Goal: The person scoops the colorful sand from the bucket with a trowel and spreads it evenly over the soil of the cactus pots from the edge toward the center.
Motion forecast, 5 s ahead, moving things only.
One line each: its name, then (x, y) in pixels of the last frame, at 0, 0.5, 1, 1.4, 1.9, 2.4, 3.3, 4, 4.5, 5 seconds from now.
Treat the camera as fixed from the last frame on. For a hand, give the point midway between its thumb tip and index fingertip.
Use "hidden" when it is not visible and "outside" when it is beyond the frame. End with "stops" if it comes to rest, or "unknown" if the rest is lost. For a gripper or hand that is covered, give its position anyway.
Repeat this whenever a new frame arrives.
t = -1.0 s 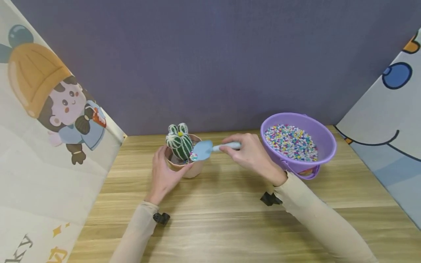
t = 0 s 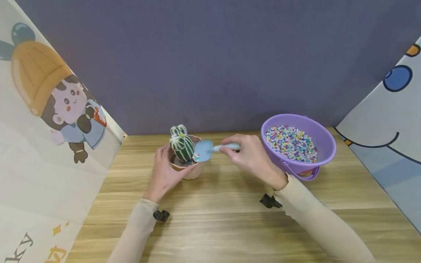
light blue trowel: (213, 149) (215, 148) (216, 148) (215, 147) (217, 147) (218, 147) (221, 154) (224, 150) (231, 147) (246, 140)
left hand: (185, 155) (183, 154) (184, 155) (185, 155) (185, 154) (185, 155) (184, 156) (185, 153) (186, 152) (174, 149)
right hand: (222, 147) (224, 147) (227, 144) (227, 142) (230, 142) (234, 142) (234, 155) (236, 151) (245, 148) (261, 142)

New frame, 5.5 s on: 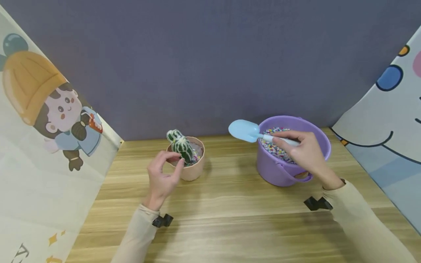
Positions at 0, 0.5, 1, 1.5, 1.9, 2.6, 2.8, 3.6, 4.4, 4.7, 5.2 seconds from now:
light blue trowel: (259, 136) (278, 133) (292, 137) (312, 141) (328, 141) (294, 144) (300, 142) (307, 144) (307, 141) (305, 140) (293, 142)
left hand: (182, 158) (206, 162) (224, 162) (242, 156) (261, 150) (269, 149) (269, 149) unknown
right hand: (276, 138) (296, 136) (310, 140) (334, 142) (347, 141) (312, 143) (318, 142) (326, 143) (328, 140) (327, 140) (315, 143)

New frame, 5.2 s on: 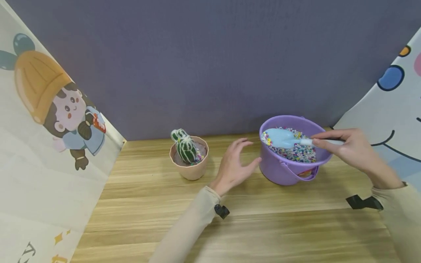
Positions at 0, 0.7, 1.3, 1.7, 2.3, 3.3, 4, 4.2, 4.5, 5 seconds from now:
light blue trowel: (296, 141) (276, 145) (261, 146) (251, 150) (238, 154) (222, 156) (221, 153) stops
left hand: (259, 152) (239, 156) (219, 162) (203, 164) (184, 162) (181, 157) (185, 157) stops
right hand: (318, 142) (296, 144) (280, 147) (267, 151) (252, 154) (232, 155) (229, 150) stops

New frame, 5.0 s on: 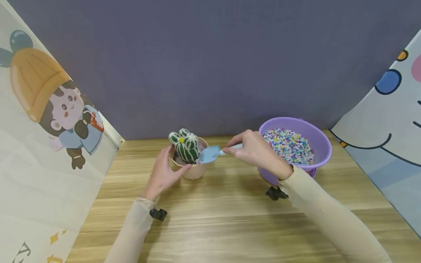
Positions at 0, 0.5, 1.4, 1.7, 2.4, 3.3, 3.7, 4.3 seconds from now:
light blue trowel: (220, 152) (221, 151) (226, 150) (231, 149) (248, 145) (270, 141) (279, 140) (292, 140)
left hand: (183, 155) (185, 155) (186, 156) (178, 151) (175, 148) (210, 158) (230, 158) (251, 156)
right hand: (226, 150) (226, 151) (236, 149) (242, 147) (263, 144) (289, 140) (299, 140) (312, 141)

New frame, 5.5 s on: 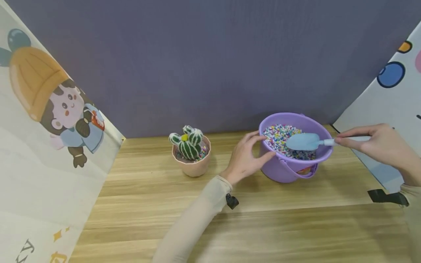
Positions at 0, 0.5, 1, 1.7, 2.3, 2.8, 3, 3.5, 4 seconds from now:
light blue trowel: (320, 142) (296, 143) (303, 142) (306, 142) (298, 144) (306, 140) (307, 139) (301, 138) (289, 140)
left hand: (273, 145) (273, 145) (273, 146) (273, 146) (273, 146) (273, 146) (272, 146) (264, 147) (253, 151)
right hand: (342, 139) (313, 141) (323, 141) (325, 141) (318, 141) (328, 140) (331, 139) (324, 139) (312, 140)

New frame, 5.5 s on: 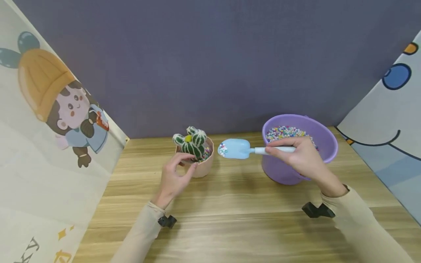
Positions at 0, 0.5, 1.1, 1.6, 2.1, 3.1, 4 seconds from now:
light blue trowel: (251, 150) (235, 153) (227, 155) (225, 154) (226, 153) (229, 152) (230, 151)
left hand: (197, 162) (180, 157) (182, 153) (182, 155) (184, 158) (189, 156) (191, 157)
right hand: (269, 149) (250, 152) (239, 153) (235, 152) (234, 150) (238, 150) (239, 149)

